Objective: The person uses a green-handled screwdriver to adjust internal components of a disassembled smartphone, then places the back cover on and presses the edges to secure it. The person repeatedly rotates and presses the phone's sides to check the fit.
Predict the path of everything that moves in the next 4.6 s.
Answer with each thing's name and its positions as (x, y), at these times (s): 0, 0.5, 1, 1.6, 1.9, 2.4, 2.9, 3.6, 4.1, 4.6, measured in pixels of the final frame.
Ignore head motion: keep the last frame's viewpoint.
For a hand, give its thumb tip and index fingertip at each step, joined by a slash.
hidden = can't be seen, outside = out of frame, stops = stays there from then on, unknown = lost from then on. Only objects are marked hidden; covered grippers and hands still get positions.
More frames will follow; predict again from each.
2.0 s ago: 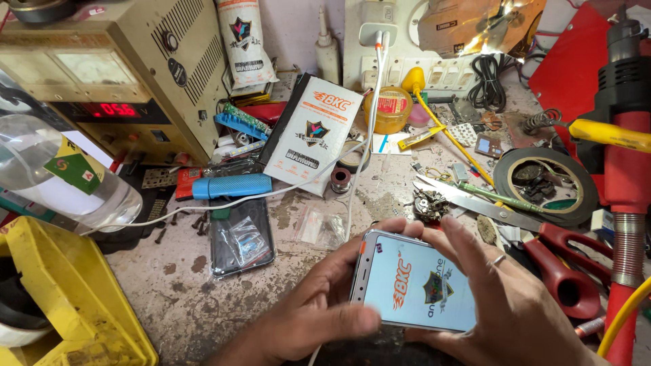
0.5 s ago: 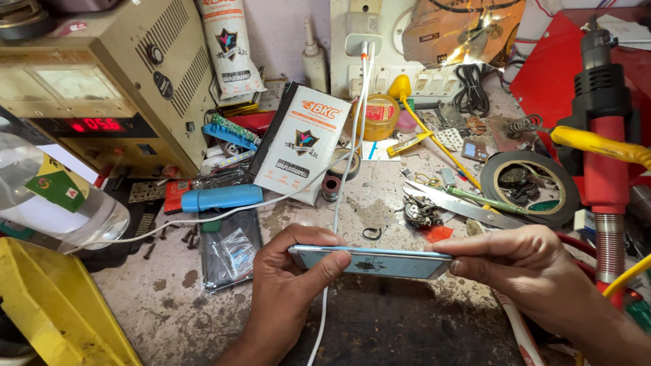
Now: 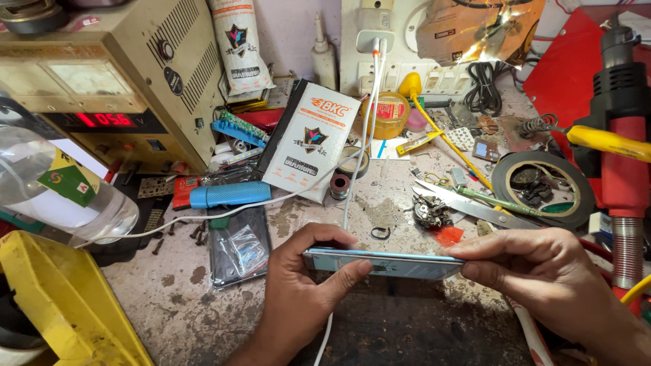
light blue smartphone: (382, 263) (369, 274) (366, 273) (357, 277) (356, 279) (381, 280) (405, 287) (410, 284) (423, 280) (417, 279)
left hand: (367, 267)/(354, 244) (393, 287)/(393, 264) (400, 289)/(403, 271) (415, 296)/(414, 279) (428, 303)/(425, 286) (402, 280)/(397, 253) (448, 316)/(427, 287) (453, 332)/(432, 303) (442, 310)/(432, 285) (447, 314)/(434, 304)
right hand: (474, 272)/(462, 254) (457, 293)/(449, 273) (449, 300)/(444, 284) (440, 310)/(432, 287) (440, 314)/(438, 299) (435, 314)/(428, 284) (458, 324)/(463, 296) (461, 329)/(468, 305) (465, 321)/(479, 287) (464, 322)/(481, 293)

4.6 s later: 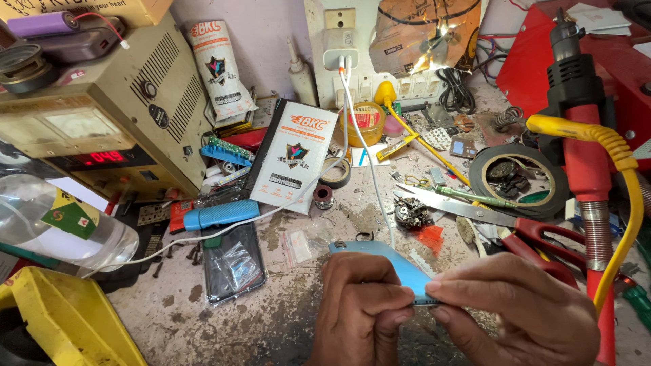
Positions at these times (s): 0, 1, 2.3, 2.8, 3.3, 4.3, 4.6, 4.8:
light blue smartphone: (389, 272) (392, 277) (389, 292) (360, 259) (378, 268) (377, 268) (362, 272) (357, 273)
left hand: (414, 302)/(402, 294) (406, 317)/(399, 274) (405, 303)/(391, 281) (304, 253)/(304, 243) (368, 267)/(365, 253) (369, 271)/(365, 251) (381, 282)/(378, 258) (387, 284)/(387, 261)
right hand: (436, 309)/(445, 280) (438, 309)/(438, 276) (418, 302)/(424, 275) (418, 280)/(415, 245) (428, 273)/(424, 253) (427, 282)/(425, 252) (431, 280)/(428, 258) (424, 289)/(418, 267)

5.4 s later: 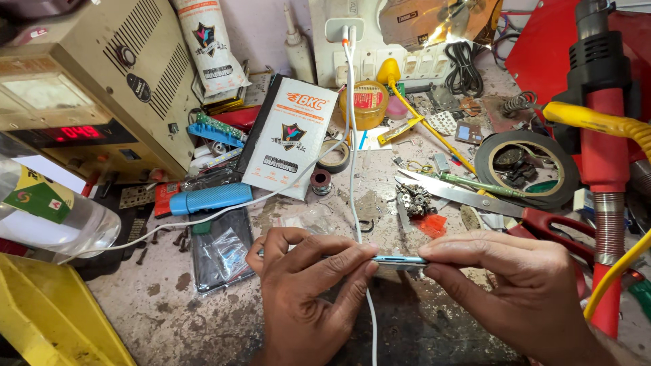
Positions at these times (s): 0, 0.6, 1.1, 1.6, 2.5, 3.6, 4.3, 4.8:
light blue smartphone: (348, 258) (345, 240) (340, 241) (363, 253) (347, 262) (348, 263) (395, 270) (380, 274)
left hand: (373, 269)/(371, 247) (337, 229)/(334, 205) (335, 219)/(333, 202) (373, 252)/(370, 232) (396, 271)/(392, 252) (393, 264)/(390, 239) (404, 289)/(394, 251) (397, 292)/(393, 276)
right hand: (435, 273)/(434, 252) (417, 271)/(403, 237) (436, 227)/(426, 223) (435, 261)/(428, 227) (430, 269)/(427, 247) (427, 269)/(422, 241) (428, 289)/(435, 258) (423, 303)/(425, 275)

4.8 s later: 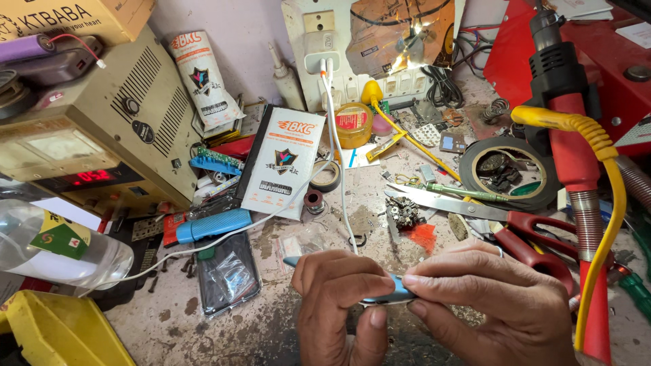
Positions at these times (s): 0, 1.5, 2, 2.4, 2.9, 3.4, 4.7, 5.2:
light blue smartphone: (371, 285) (387, 249) (369, 236) (373, 240) (363, 245) (364, 238) (373, 252) (373, 254)
left hand: (386, 301)/(384, 286) (385, 243)/(388, 227) (352, 223)/(367, 209) (352, 230)/(369, 214) (349, 237)/(366, 219) (348, 239)/(361, 224) (368, 255)/(373, 241) (368, 256)/(371, 242)
right hand: (416, 310)/(414, 282) (425, 252)/(422, 223) (415, 221)/(396, 205) (408, 230)/(413, 222) (403, 237)/(438, 222) (413, 236)/(425, 222) (400, 256)/(401, 232) (401, 258)/(401, 233)

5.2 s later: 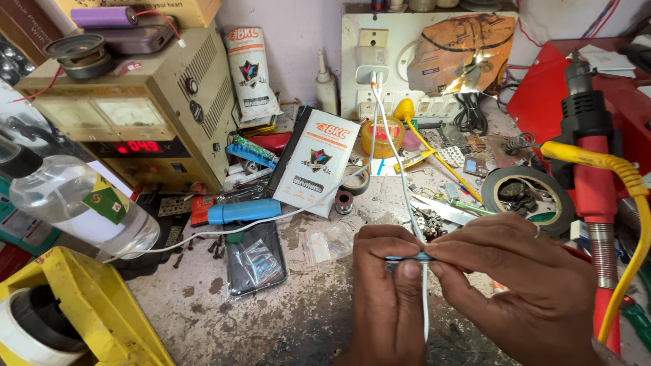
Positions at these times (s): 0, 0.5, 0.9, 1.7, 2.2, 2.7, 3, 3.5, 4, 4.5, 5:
light blue smartphone: (411, 258) (405, 249) (406, 250) (402, 257) (414, 262) (414, 262) (418, 266) (418, 269) (421, 268) (400, 258) (403, 258)
left hand: (408, 259)/(409, 247) (395, 248)/(388, 233) (395, 248)/(388, 228) (380, 243)/(379, 232) (419, 259)/(397, 239) (423, 263)/(399, 245) (436, 276)/(397, 255) (421, 269)/(392, 256) (429, 266)/(399, 243) (406, 260)/(392, 246) (407, 260)/(393, 248)
right hand: (436, 265)/(441, 241) (454, 258)/(439, 234) (457, 264)/(438, 237) (440, 278)/(434, 245) (446, 273)/(450, 241) (450, 276)/(448, 244) (464, 282)/(452, 255) (449, 282)/(449, 257) (452, 288)/(452, 261) (518, 210)/(508, 201) (500, 214)/(492, 199)

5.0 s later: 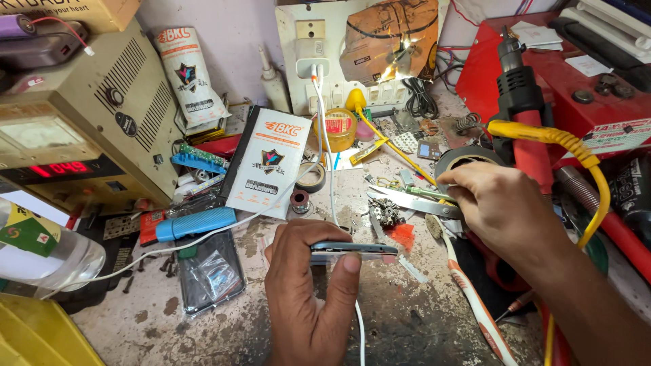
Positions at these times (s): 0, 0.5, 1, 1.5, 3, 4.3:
light blue smartphone: (351, 252) (359, 254) (353, 270) (346, 267) (333, 223) (382, 255)
left hand: (354, 254)/(342, 242) (364, 261)/(348, 246) (351, 277)/(342, 258) (373, 290)/(334, 244) (355, 246)/(271, 182) (411, 316)/(357, 191)
right hand: (453, 193)/(445, 180) (405, 248)/(396, 225) (396, 288)/(372, 261) (392, 307)/(373, 271) (397, 273)/(376, 234) (409, 272)/(394, 182)

